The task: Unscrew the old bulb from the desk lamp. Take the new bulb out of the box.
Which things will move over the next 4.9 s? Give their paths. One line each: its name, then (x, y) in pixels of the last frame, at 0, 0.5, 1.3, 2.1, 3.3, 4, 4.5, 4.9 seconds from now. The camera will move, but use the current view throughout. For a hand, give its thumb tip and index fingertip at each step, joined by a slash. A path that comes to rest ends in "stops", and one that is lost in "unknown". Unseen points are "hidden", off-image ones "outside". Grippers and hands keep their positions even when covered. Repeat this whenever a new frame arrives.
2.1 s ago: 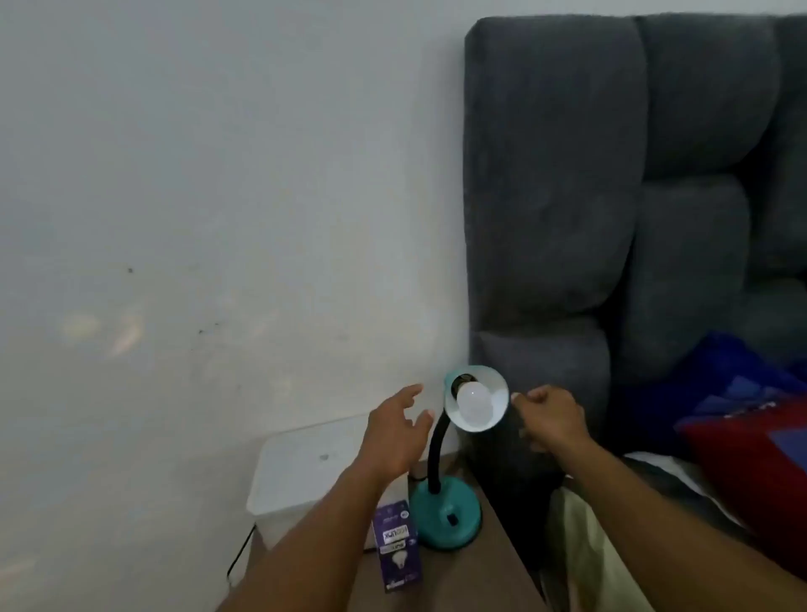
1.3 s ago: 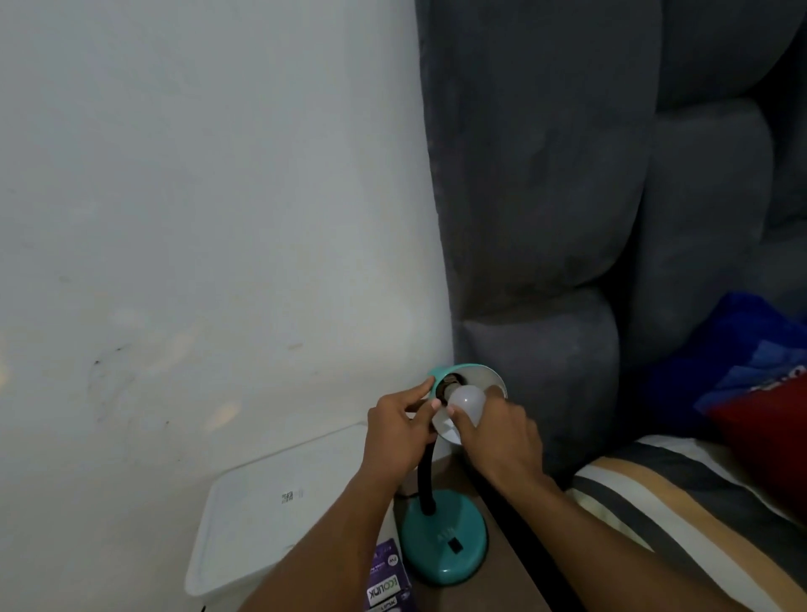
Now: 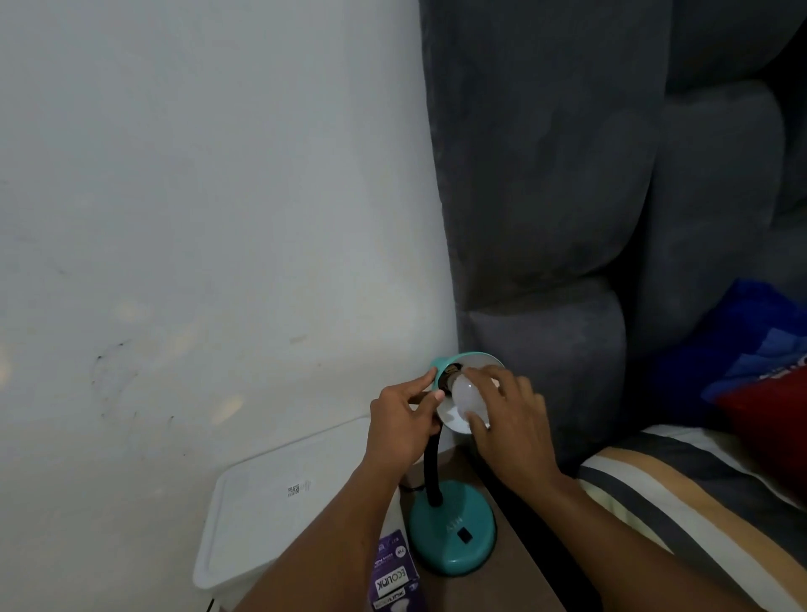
white light bulb: (467, 394) (467, 393) (465, 398) (466, 401) (469, 600) (447, 600) outside outside
purple light bulb box: (393, 574) (393, 574) (393, 574) (393, 574) (404, 574) outside outside outside
left hand: (440, 390)/(431, 367) (441, 391)/(431, 368) (441, 390)/(431, 368) (441, 391)/(432, 368) (401, 598)/(400, 547) outside/(365, 554) outside/(390, 599) (369, 610)/(373, 571)
right hand: (460, 419)/(469, 371) (464, 425)/(471, 374) (469, 429)/(467, 373) (467, 433)/(466, 376) (465, 608)/(468, 575) outside/(438, 539) outside outside

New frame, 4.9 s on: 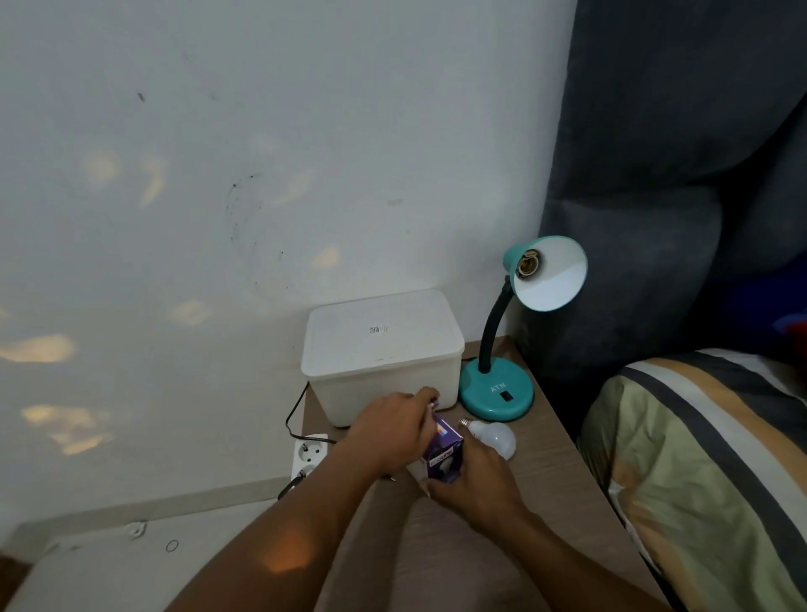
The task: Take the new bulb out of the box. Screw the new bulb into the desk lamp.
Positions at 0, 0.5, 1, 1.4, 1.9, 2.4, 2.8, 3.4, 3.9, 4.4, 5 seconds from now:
white light bulb: hidden hidden (426, 435) (426, 435) (425, 430) (442, 380) (578, 289) (552, 269) stops
left hand: (436, 413)/(439, 392) (430, 456)/(419, 408) (435, 457)/(410, 417) (440, 455)/(408, 417) (439, 454)/(402, 421) (435, 444)/(408, 403) (443, 380)/(418, 341) (513, 268)/(516, 247) stops
right hand: (420, 487)/(439, 439) (419, 486)/(440, 437) (432, 431)/(437, 397) (462, 413)/(455, 389) (428, 435)/(429, 407) (440, 383)/(442, 344) (564, 312)/(596, 278) (536, 278)/(568, 252) (538, 280)/(572, 259) (534, 279)/(569, 264) (537, 271)/(572, 258)

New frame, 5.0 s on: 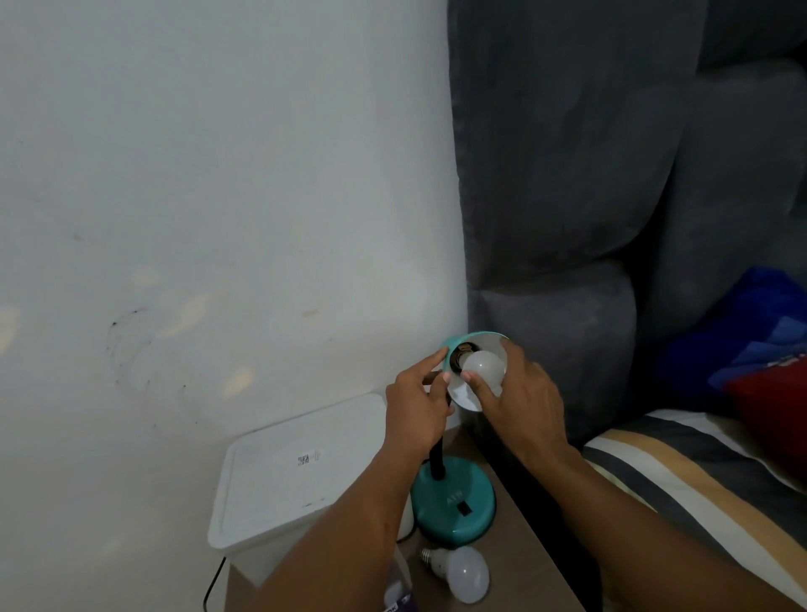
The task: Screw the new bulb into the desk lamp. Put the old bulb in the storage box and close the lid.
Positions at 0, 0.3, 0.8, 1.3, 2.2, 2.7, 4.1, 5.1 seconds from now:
left hand: (447, 370)/(441, 346) (446, 369)/(440, 345) (447, 370)/(441, 346) (448, 372)/(441, 347) (445, 371)/(440, 346) (442, 371)/(440, 345) (446, 378)/(435, 347) (347, 593)/(358, 593)
right hand: (468, 371)/(501, 349) (467, 387)/(492, 353) (468, 378)/(490, 346) (467, 370)/(491, 343) (462, 382)/(493, 358) (462, 368)/(492, 366) (464, 368)/(493, 366) (391, 578)/(386, 592)

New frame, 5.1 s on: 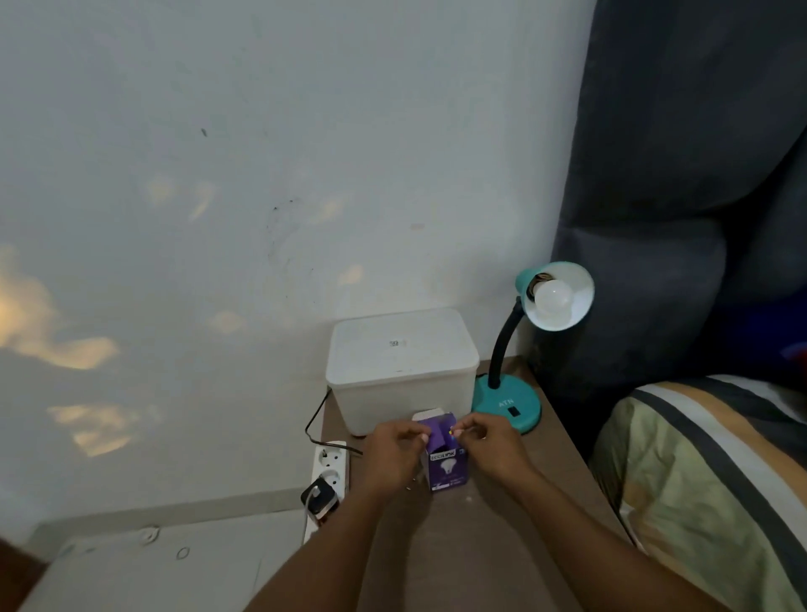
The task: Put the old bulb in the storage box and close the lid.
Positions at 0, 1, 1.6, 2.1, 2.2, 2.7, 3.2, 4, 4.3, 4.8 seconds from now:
white storage box lid: (401, 346) (401, 346) (401, 346) (401, 346) (401, 346) (401, 344) (393, 306) (468, 524) (468, 556) (469, 563)
left hand: (423, 434)/(432, 435) (425, 439)/(428, 431) (423, 444)/(426, 435) (429, 444)/(426, 423) (426, 440)/(423, 419) (358, 370)/(329, 365) (332, 306)/(319, 309) outside/(389, 558) outside/(396, 593) (403, 436)/(361, 403)
right hand: (458, 431)/(455, 437) (462, 420)/(459, 411) (461, 444)/(461, 427) (453, 437)/(455, 438) (451, 435)/(453, 435) (462, 351)/(477, 345) (464, 295)/(464, 304) (566, 584)/(564, 544) outside/(553, 590) (499, 455)/(511, 427)

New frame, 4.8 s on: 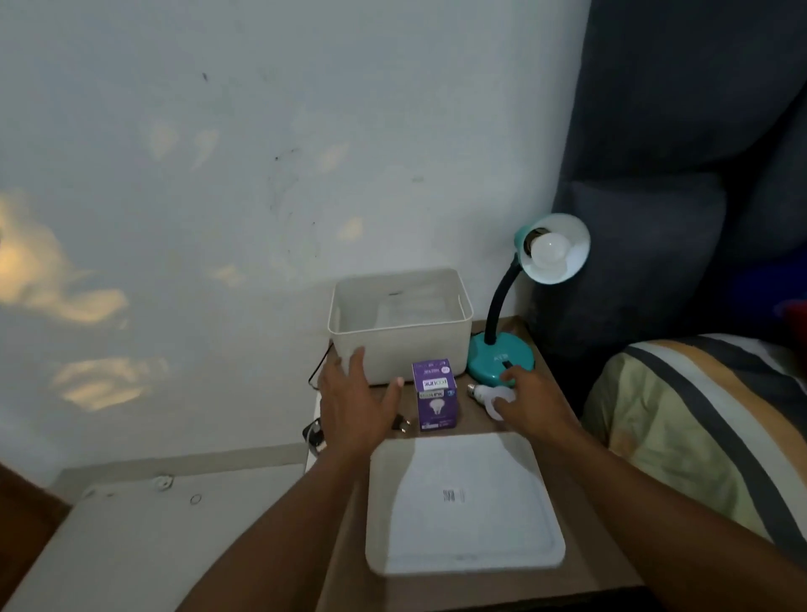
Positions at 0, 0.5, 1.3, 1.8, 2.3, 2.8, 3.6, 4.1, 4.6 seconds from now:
white light bulb: (494, 400) (507, 331) (472, 322) (451, 317) hidden hidden hidden hidden hidden
white storage box lid: (460, 501) (460, 501) (460, 501) (459, 494) (446, 368) (400, 296) stops
left hand: (399, 378)/(360, 348) (387, 327)/(336, 311) (386, 327)/(331, 300) (417, 512)/(382, 482) (390, 388)/(368, 365) (361, 308)/(345, 294) (333, 307)/(333, 299) (344, 308)/(346, 300) (351, 336)/(328, 315)
right hand: (490, 399)/(504, 376) (492, 338)/(508, 322) (445, 300)/(468, 293) (518, 491)/(530, 465) (522, 375)/(525, 356) (448, 293)/(453, 284) (446, 296)/(449, 284) (456, 301)/(452, 291) (419, 306)/(416, 294)

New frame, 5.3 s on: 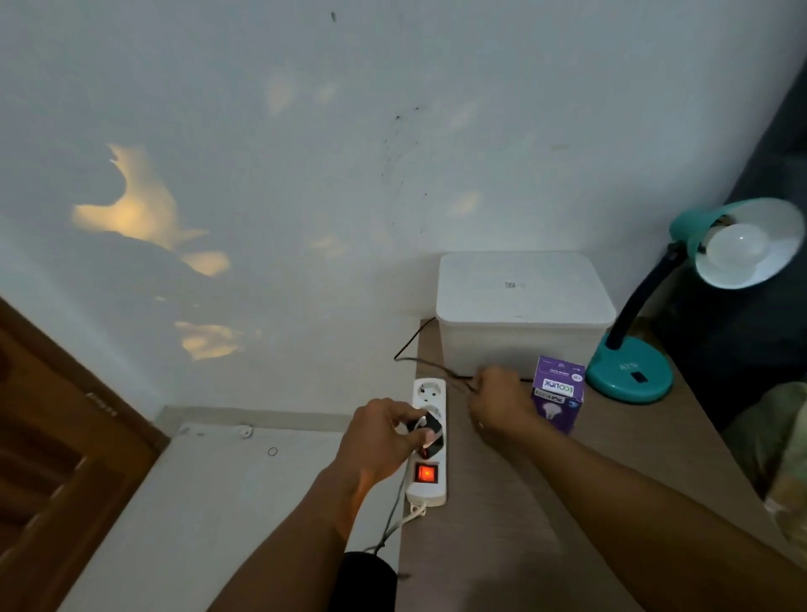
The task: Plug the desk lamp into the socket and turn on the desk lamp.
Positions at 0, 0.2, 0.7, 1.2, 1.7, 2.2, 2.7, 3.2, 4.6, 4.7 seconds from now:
purple light bulb box: (557, 392) (557, 392) (557, 392) (557, 392) (557, 392) (542, 383) (545, 380) (538, 380) stops
black lamp plug: (450, 382) (435, 370) (425, 389) stops
left hand: (430, 431)/(429, 416) (429, 431)/(427, 412) (429, 431)/(425, 412) (430, 432)/(429, 417) (534, 415)/(511, 375) (539, 376)/(528, 363) (551, 369)/(538, 339) (648, 424)/(628, 384) (640, 426)/(620, 384) (640, 426)/(619, 384)
right hand: (475, 394)/(473, 393) (439, 361)/(444, 362) (427, 386)/(434, 387) (441, 400)/(441, 401) (669, 454)/(675, 457) (562, 380)/(569, 362) (609, 379)/(610, 364) (651, 411)/(652, 369) (649, 412)/(650, 373) (647, 413)/(648, 374)

